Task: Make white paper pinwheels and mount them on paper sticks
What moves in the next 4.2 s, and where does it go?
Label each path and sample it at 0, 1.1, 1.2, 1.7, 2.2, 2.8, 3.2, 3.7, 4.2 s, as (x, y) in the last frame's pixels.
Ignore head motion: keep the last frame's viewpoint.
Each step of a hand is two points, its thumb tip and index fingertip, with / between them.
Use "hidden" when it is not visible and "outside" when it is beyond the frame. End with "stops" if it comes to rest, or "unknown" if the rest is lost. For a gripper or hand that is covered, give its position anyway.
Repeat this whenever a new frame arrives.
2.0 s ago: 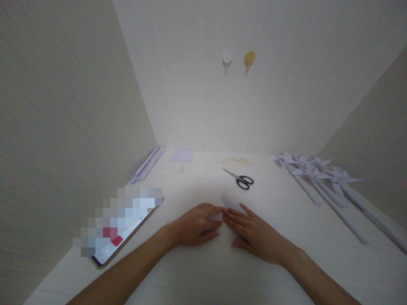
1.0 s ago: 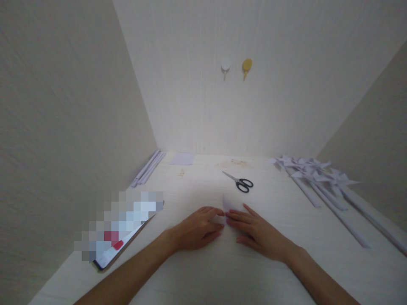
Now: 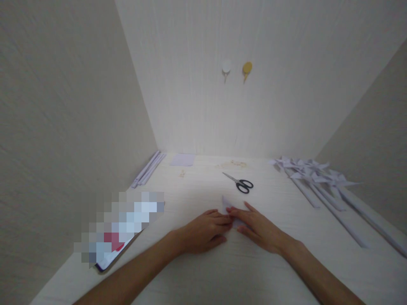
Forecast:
white paper square: (229, 211) (230, 212) (231, 212) (228, 214) (232, 214) (237, 220) (241, 219) stops
left hand: (226, 240)/(237, 231) (225, 240)/(236, 233) (226, 240)/(236, 233) (225, 240)/(234, 234) (226, 240)/(235, 230) (225, 240)/(237, 233) (241, 250)/(250, 234) (233, 217)/(238, 206) (233, 218)/(237, 202)
right hand: (237, 228)/(227, 213) (234, 233)/(227, 209) (238, 241)/(229, 213) (221, 220)/(219, 199) (250, 258)/(239, 219) (274, 292)/(258, 247) (274, 287)/(260, 248) (274, 284)/(259, 246) (280, 259)/(264, 238)

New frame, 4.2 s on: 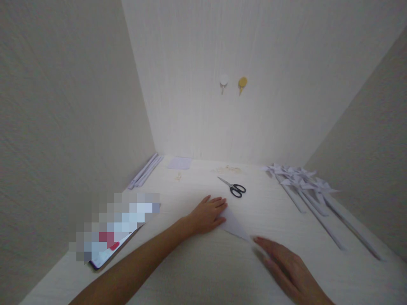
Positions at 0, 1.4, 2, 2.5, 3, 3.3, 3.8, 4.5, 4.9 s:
white paper square: (233, 225) (223, 214) (215, 208) (205, 207) (207, 203) (202, 191) (210, 170) (215, 173) (215, 174)
black-handled scissors: (233, 187) (233, 187) (233, 187) (232, 187) (232, 187) (238, 181) (235, 203) (227, 218) (228, 217)
left hand: (225, 220)/(229, 205) (213, 210)/(216, 199) (212, 211)/(206, 208) (211, 211)/(212, 207) (210, 212)/(211, 213) (207, 197)/(205, 201) (212, 180)/(211, 185) (217, 184)/(219, 183) (216, 185)/(219, 183)
right hand: (266, 259)/(253, 239) (227, 224)/(227, 199) (221, 206)/(218, 205) (233, 190)/(232, 189) (237, 190)/(237, 192) (237, 187)/(236, 192) (233, 207)/(230, 213) (222, 222)/(230, 230) (223, 223)/(233, 230)

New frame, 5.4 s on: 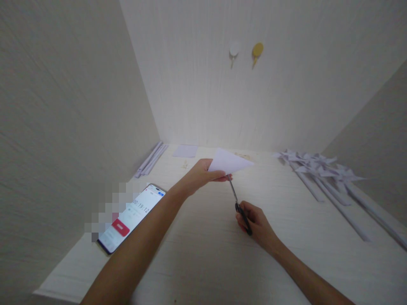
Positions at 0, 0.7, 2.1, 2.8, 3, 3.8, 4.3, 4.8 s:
white paper square: (226, 161) (227, 162) (228, 161) (222, 163) (218, 169) (207, 190) stops
black-handled scissors: (238, 207) (238, 207) (240, 207) (244, 201) (244, 198) (239, 176) stops
left hand: (228, 174)/(231, 172) (229, 175)/(232, 173) (229, 173)/(231, 171) (225, 173)/(226, 174) (220, 178)/(221, 181) (212, 199)/(212, 201) (216, 198)/(213, 194) (215, 197)/(213, 195)
right hand: (233, 212)/(244, 220) (233, 213)/(242, 221) (237, 214)/(244, 223) (240, 207)/(244, 217) (239, 202)/(243, 213) (243, 178)/(245, 178) (243, 175)/(244, 175) (241, 175)/(244, 176)

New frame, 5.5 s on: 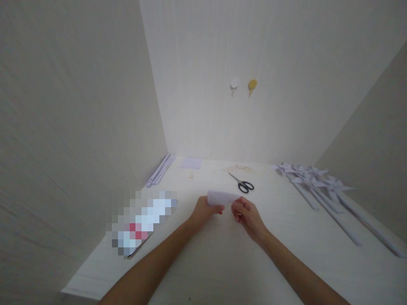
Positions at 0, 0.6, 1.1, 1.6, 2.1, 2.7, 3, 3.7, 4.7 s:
white paper square: (221, 199) (226, 203) (225, 205) (224, 207) (224, 210) (227, 211) (226, 210) (226, 209) (218, 203)
left hand: (225, 207)/(222, 208) (229, 213)/(226, 212) (229, 209)/(225, 213) (221, 195)/(229, 214) (221, 196)/(231, 215) (223, 202)/(225, 206) (222, 200)/(224, 204) (226, 209)/(224, 203) (218, 201)/(215, 194)
right hand: (232, 203)/(234, 208) (238, 200)/(238, 216) (237, 201)/(238, 213) (238, 201)/(238, 211) (238, 200)/(239, 211) (237, 211)/(235, 202) (237, 207)/(237, 198) (237, 205)/(238, 199) (244, 187)/(247, 188)

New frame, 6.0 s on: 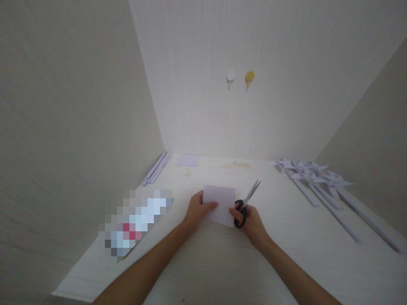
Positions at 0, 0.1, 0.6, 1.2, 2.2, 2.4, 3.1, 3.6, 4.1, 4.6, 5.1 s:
white paper square: (219, 205) (220, 204) (229, 198) (233, 189) (229, 174) (235, 177) (221, 165) (224, 169) (226, 171) stops
black-handled scissors: (245, 204) (247, 203) (258, 202) (263, 200) (257, 195) (262, 196) (250, 201) (237, 211) stops
left hand: (219, 203)/(216, 194) (219, 204)/(217, 195) (226, 188)/(225, 193) (221, 193)/(224, 191) (221, 176)/(221, 173) (229, 180)/(230, 177) (217, 166)/(218, 163) (220, 169)/(222, 169) (222, 171)/(223, 172) stops
right hand: (229, 208)/(234, 211) (231, 207)/(235, 209) (238, 203)/(242, 206) (241, 199)/(247, 203) (241, 198)/(239, 203) (244, 197)/(244, 206) (236, 208)/(240, 210) (232, 217)/(231, 228) (231, 215)/(231, 230) stops

